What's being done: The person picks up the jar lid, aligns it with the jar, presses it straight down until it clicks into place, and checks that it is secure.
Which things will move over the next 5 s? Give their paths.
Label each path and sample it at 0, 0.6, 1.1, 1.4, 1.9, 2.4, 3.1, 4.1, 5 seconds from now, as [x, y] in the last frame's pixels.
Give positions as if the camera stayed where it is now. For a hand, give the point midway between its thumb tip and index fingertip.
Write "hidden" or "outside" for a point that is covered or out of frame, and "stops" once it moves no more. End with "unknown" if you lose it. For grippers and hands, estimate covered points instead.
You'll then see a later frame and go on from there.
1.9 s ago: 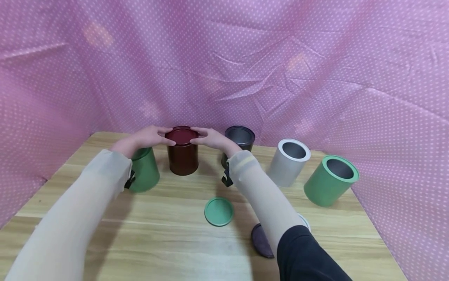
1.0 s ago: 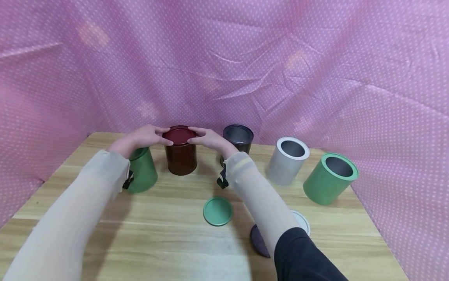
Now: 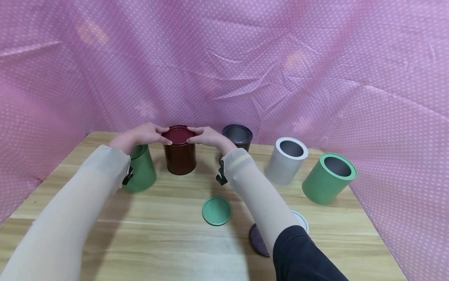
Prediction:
left hand: [169, 135] [169, 135] [169, 137] [169, 137] [171, 133] [182, 131] [205, 151] [249, 192] [256, 217]
right hand: [184, 134] [184, 134] [185, 135] [185, 135] [187, 132] [195, 133] [224, 156] [262, 193] [269, 218]

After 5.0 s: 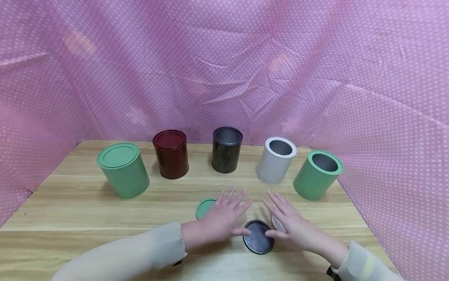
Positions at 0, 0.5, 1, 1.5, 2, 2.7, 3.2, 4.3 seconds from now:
black jar lid: [258, 237] [258, 237] [258, 237] [259, 237] [258, 233] [253, 226] [267, 237] [271, 237]
left hand: [249, 215] [251, 226] [253, 234] [249, 233] [248, 230] [243, 223] [257, 235] [260, 234]
right hand: [260, 216] [261, 228] [263, 234] [259, 234] [259, 232] [254, 224] [268, 236] [272, 235]

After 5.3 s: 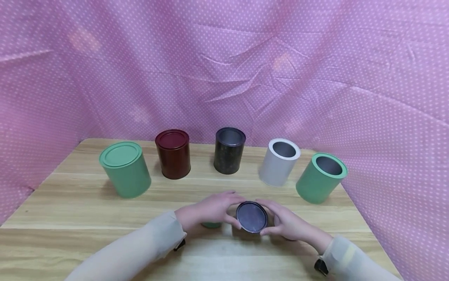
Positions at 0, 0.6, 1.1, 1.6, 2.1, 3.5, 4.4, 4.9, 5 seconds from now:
black jar lid: [252, 217] [242, 195] [237, 176] [236, 160] [230, 146] [229, 127] [229, 130] stops
left hand: [242, 214] [232, 192] [225, 172] [223, 157] [218, 143] [217, 126] [219, 128] stops
right hand: [254, 215] [245, 195] [240, 177] [239, 160] [234, 147] [231, 128] [232, 129] stops

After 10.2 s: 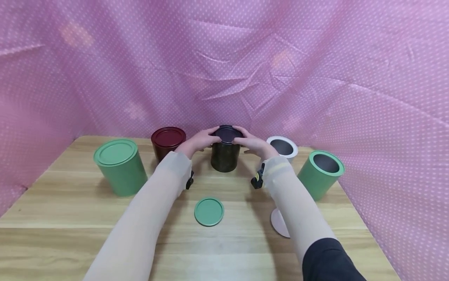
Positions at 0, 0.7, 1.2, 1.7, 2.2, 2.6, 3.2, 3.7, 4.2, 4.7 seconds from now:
left hand: [217, 132] [217, 131] [226, 135] [238, 144] [262, 169] [274, 190] [276, 210] [276, 215] stops
right hand: [229, 134] [231, 132] [242, 134] [259, 156] [273, 180] [285, 197] [287, 211] [286, 218] stops

